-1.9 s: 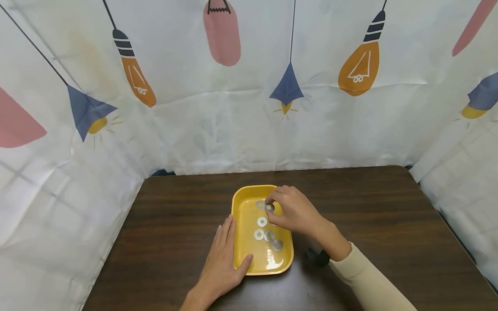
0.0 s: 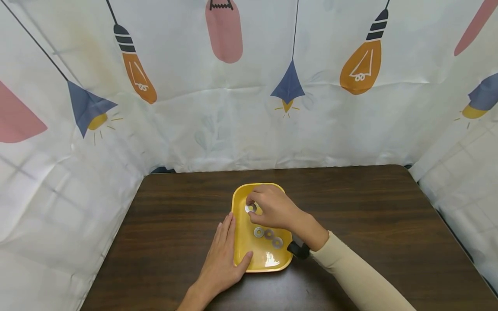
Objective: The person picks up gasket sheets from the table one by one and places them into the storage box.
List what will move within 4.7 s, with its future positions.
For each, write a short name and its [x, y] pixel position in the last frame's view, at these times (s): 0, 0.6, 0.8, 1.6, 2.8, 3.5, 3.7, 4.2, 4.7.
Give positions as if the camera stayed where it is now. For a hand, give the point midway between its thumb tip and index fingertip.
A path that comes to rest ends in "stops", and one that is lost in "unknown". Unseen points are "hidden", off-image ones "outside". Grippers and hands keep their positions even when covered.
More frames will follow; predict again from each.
right hand: [242, 212] [239, 212] [237, 211] [251, 211] [283, 215] [295, 221] [298, 222] [300, 226] unknown

